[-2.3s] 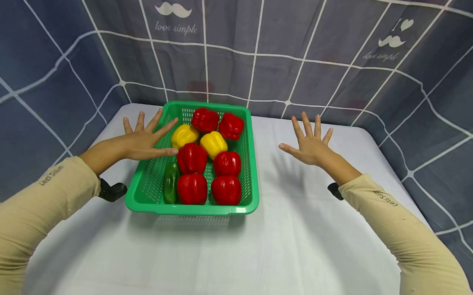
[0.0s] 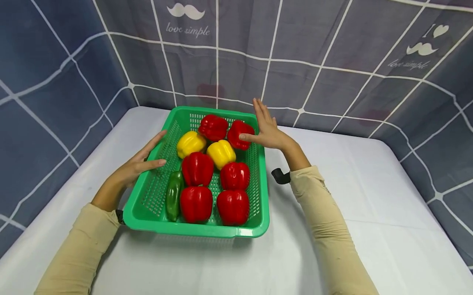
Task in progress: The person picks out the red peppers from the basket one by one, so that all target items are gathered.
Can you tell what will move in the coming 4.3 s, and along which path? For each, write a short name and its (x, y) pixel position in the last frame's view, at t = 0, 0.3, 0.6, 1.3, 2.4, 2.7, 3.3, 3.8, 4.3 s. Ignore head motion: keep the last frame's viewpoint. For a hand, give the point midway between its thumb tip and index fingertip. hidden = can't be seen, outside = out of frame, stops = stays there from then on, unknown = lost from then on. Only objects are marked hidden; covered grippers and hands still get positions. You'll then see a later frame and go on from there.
red bell pepper: (240, 134) (240, 134) (240, 134) (239, 135) (242, 133) (243, 130) (253, 121) (267, 117) (275, 121)
right hand: (244, 115) (240, 121) (237, 127) (235, 130) (239, 128) (240, 125) (250, 118) (265, 115) (273, 119)

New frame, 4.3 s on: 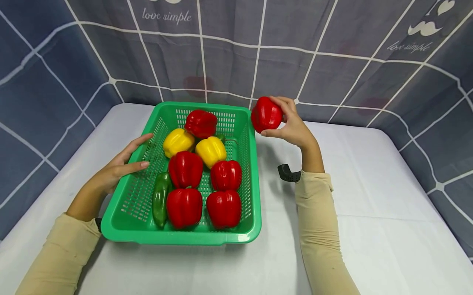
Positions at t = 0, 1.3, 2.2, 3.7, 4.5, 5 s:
red bell pepper: (266, 116) (274, 129) (269, 136) (271, 139) (271, 142) (269, 142)
right hand: (264, 113) (271, 128) (266, 136) stops

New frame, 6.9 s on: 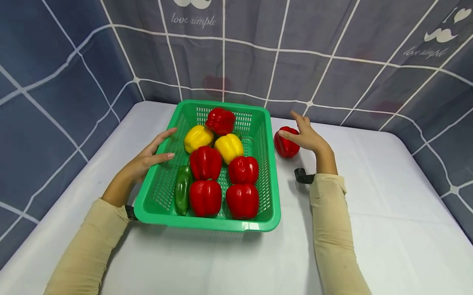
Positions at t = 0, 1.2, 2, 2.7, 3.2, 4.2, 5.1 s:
red bell pepper: (221, 121) (221, 121) (221, 121) (218, 121) (219, 120) (226, 110) (254, 108)
right hand: (285, 120) (239, 91) (222, 106) (215, 116) (216, 114) (224, 106) (254, 103)

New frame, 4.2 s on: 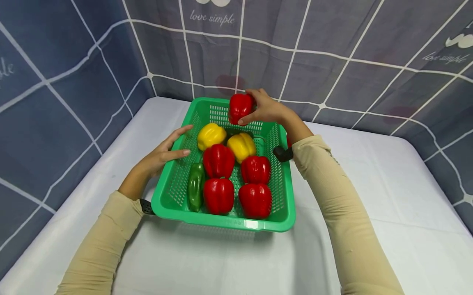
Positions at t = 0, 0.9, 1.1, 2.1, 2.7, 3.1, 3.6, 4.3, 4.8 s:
red bell pepper: (241, 109) (269, 108) (276, 109) (304, 117) (318, 120) (327, 122) (337, 130) (340, 137) (340, 143)
right hand: (240, 105) (271, 103) (278, 105) (305, 113) (320, 117) (328, 119) (338, 127) (342, 136) (341, 144)

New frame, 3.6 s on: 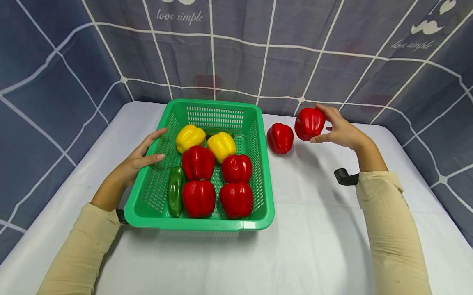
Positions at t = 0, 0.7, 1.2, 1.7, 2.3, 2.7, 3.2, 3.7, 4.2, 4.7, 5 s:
red bell pepper: (310, 124) (315, 130) (317, 135) (315, 138) stops
right hand: (313, 121) (319, 129) (319, 137) (317, 139) (316, 140) (315, 141) (315, 141) (316, 140) (315, 135) (296, 130) (274, 134)

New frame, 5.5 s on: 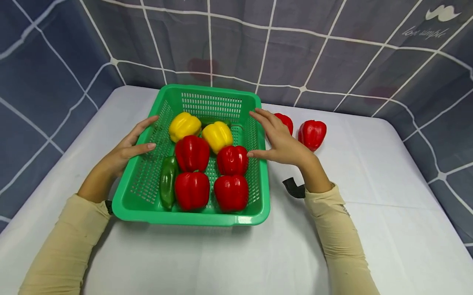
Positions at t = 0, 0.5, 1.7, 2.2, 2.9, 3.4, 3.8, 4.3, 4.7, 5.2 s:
red bell pepper: (232, 161) (232, 161) (230, 159) (231, 154) (235, 146) (252, 135) (269, 132) (284, 139) (287, 144) (285, 147)
right hand: (248, 134) (231, 150) (231, 159) (231, 152) (236, 144) (255, 132) (273, 129) (288, 137) (292, 141) (289, 145)

